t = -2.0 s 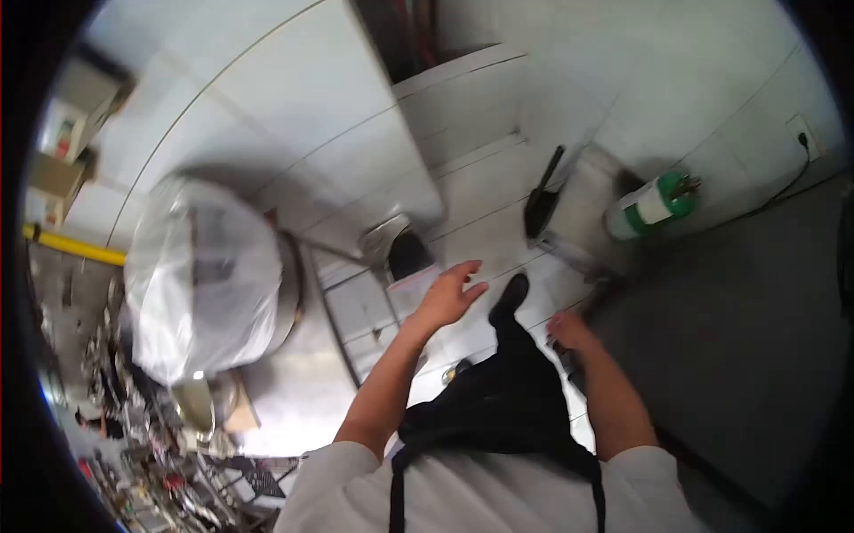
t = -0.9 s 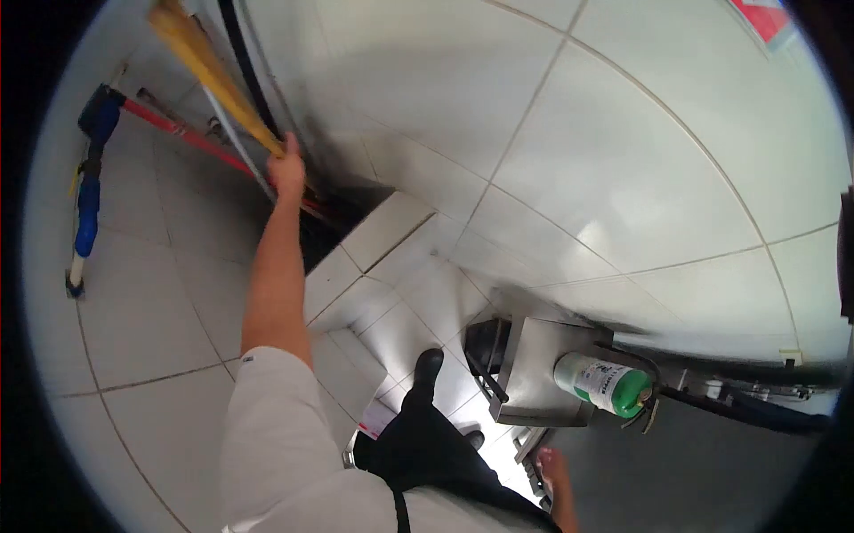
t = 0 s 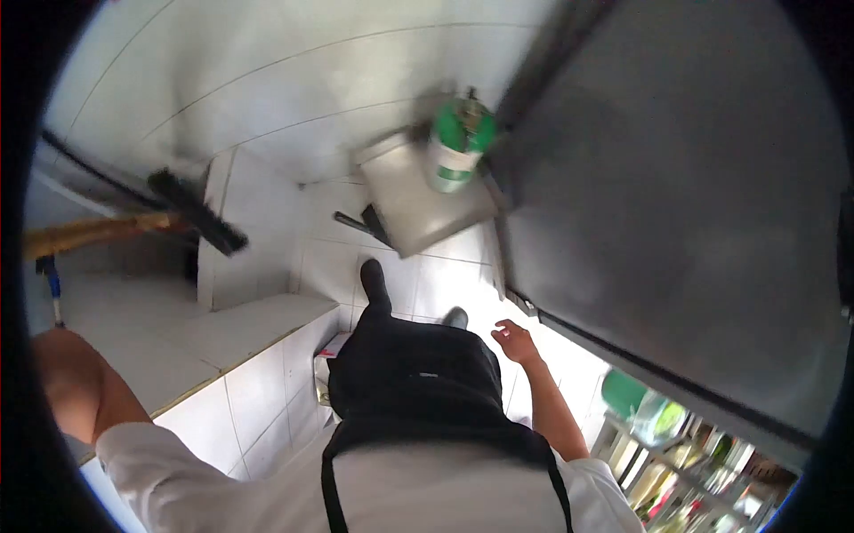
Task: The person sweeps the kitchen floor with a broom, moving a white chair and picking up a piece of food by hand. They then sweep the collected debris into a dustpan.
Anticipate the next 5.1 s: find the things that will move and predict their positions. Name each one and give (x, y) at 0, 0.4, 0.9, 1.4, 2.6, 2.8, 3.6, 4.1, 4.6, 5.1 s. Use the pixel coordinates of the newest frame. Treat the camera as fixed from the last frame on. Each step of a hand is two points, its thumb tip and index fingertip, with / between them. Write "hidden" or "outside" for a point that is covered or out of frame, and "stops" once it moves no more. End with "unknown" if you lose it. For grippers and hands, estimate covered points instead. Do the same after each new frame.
wooden-handled broom with black bristles: (206, 236) (412, 321) (586, 404) (648, 503) (752, 396) (753, 393) (761, 393) (769, 390) (775, 371) (771, 382)

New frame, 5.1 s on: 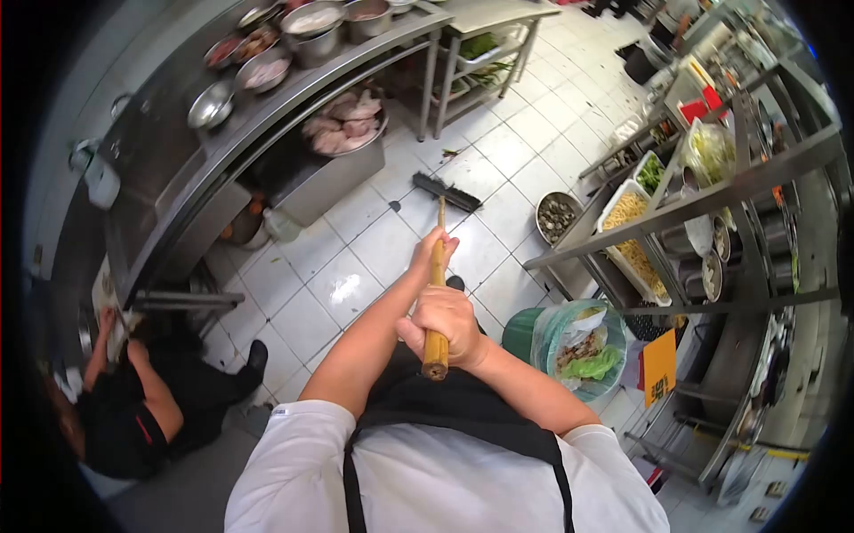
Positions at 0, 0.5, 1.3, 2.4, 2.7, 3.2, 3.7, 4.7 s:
wooden-handled broom with black bristles: (439, 251) (511, 137) (577, 47) (558, 25) (565, 40) (581, 44) (615, 45) (659, 68)
left hand: (457, 238)/(447, 245) (506, 159)/(500, 156) (578, 76)/(569, 72) (560, 51)/(553, 51) (568, 66)/(562, 65) (581, 79)/(576, 73) (611, 69)/(608, 64) (660, 87)/(657, 85)
right hand: (400, 320)/(430, 328) (491, 147)/(505, 150) (577, 34)/(588, 39) (559, 7)/(573, 12) (557, 22)/(569, 24) (594, 17)/(596, 28) (618, 34)/(624, 38) (694, 41)/(689, 50)

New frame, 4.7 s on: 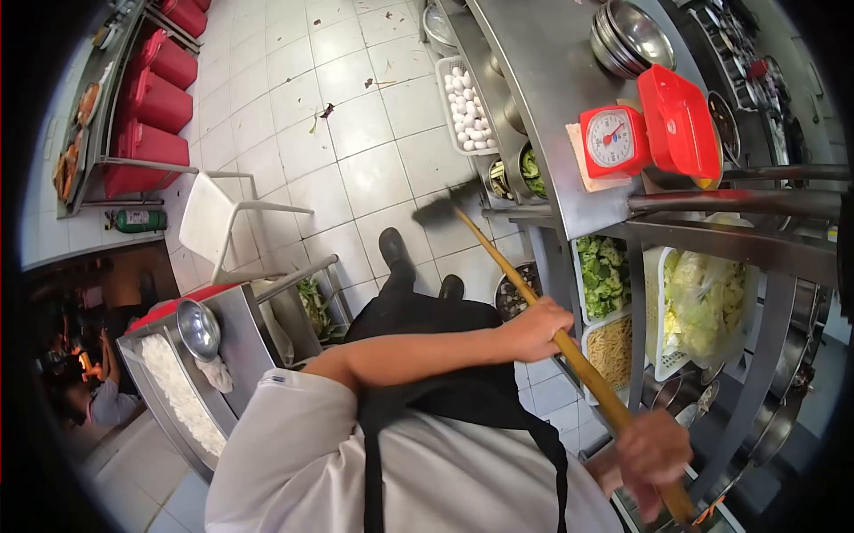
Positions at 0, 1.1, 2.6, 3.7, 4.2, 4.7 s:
wooden-handled broom with black bristles: (531, 296) (352, 174) (288, 110) (239, 15) (175, 2) (99, 125)
left hand: (568, 341)/(557, 334) (394, 196)/(381, 194) (361, 129)/(344, 132) (286, 31)/(275, 39) outside (129, 100)/(126, 104)
right hand: (649, 500)/(638, 468) (373, 262)/(397, 261) (258, 156)/(284, 157) outside unknown

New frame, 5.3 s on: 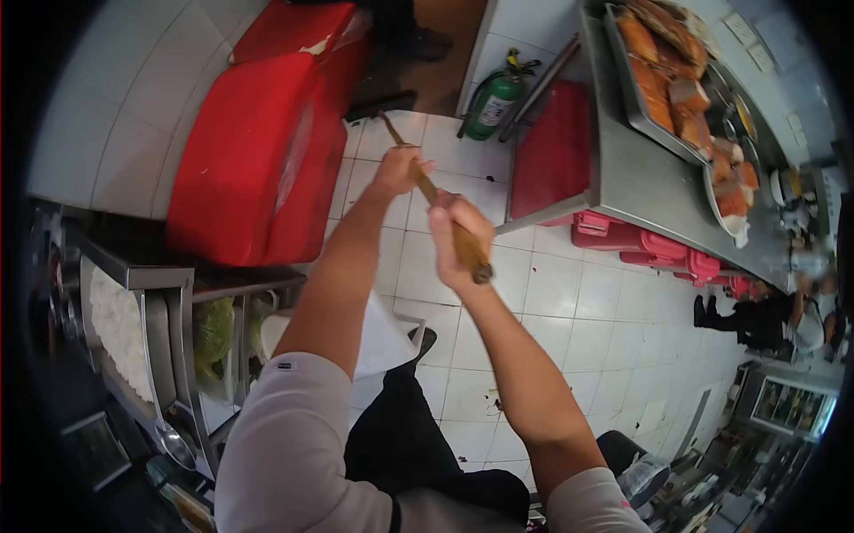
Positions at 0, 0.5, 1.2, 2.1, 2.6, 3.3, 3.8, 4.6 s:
wooden-handled broom with black bristles: (411, 165) (519, 267) (524, 261) (530, 326) (452, 290) (562, 458) (583, 460) (581, 407)
white plastic chair: (367, 340) (367, 340) (367, 340) (367, 340) (367, 340) (367, 340) (336, 329) (431, 177)
left hand: (430, 166)/(415, 166) (560, 261)/(531, 272) (528, 271)/(514, 267) (540, 328)/(526, 325) (490, 303)/(477, 303) (585, 425)/(575, 422) (304, 382)/(291, 390) (406, 230)/(402, 225)
right hand: (434, 211)/(439, 226) (809, 295)/(764, 352) (614, 380)/(601, 394) (677, 475)/(656, 479) (605, 496)/(596, 491) outside outside (724, 532)/outside

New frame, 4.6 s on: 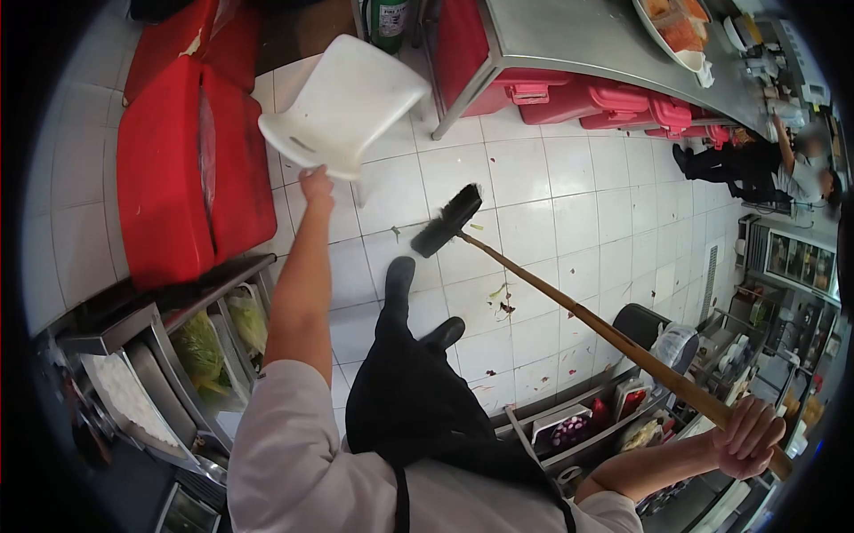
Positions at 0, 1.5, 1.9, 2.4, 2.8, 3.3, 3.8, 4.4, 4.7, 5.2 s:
wooden-handled broom with black bristles: (560, 298) (631, 429) (653, 428) (699, 362) (672, 304) (689, 339) (708, 376) (743, 255) (765, 280) (777, 254)
white plastic chair: (342, 107) (355, 93) (355, 93) (355, 93) (355, 93) (355, 93) (355, 93) hidden hidden hidden
left hand: (329, 168)/(325, 164) (613, 368)/(600, 369) (625, 373)/(615, 374) (659, 343)/(650, 338) (630, 280)/(621, 280) (649, 329)/(642, 324) (670, 376)/(671, 368) (723, 261)/(721, 254) (725, 287)/(724, 286) (750, 270)/(748, 263)
right hand: (769, 449)/(758, 450) (695, 518)/(689, 511) (699, 518)/(692, 515) (765, 450)/(753, 454) (744, 417)/(733, 425) (768, 411)/(756, 422) (733, 507)/(720, 509) (758, 283)/(754, 288) (813, 309)/(808, 311) (815, 282)/(809, 287)

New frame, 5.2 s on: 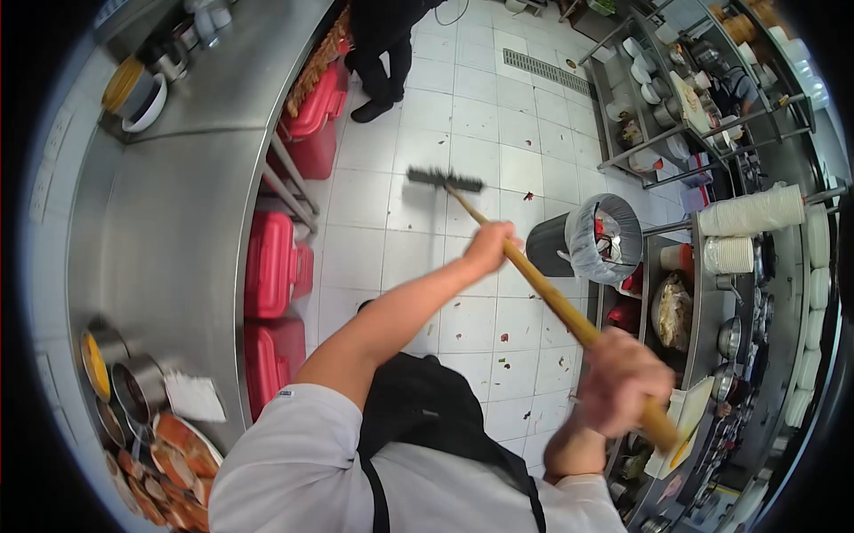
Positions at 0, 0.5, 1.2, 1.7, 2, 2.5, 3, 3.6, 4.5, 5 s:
wooden-handled broom with black bristles: (504, 244) (473, 157) (589, 171) (537, 90) (553, 70) (550, 19) outside outside outside outside
left hand: (522, 243)/(508, 243) (495, 184)/(485, 174) (587, 227)/(570, 223) (525, 123)/(516, 120) (545, 108)/(536, 106) (547, 62)/(538, 59) (546, 19)/(539, 18) outside outside outside
right hand: (625, 382)/(619, 378) (517, 158)/(515, 175) (738, 101)/(732, 122) (576, 91)/(588, 98) (601, 47)/(609, 54) outside outside outside outside outside

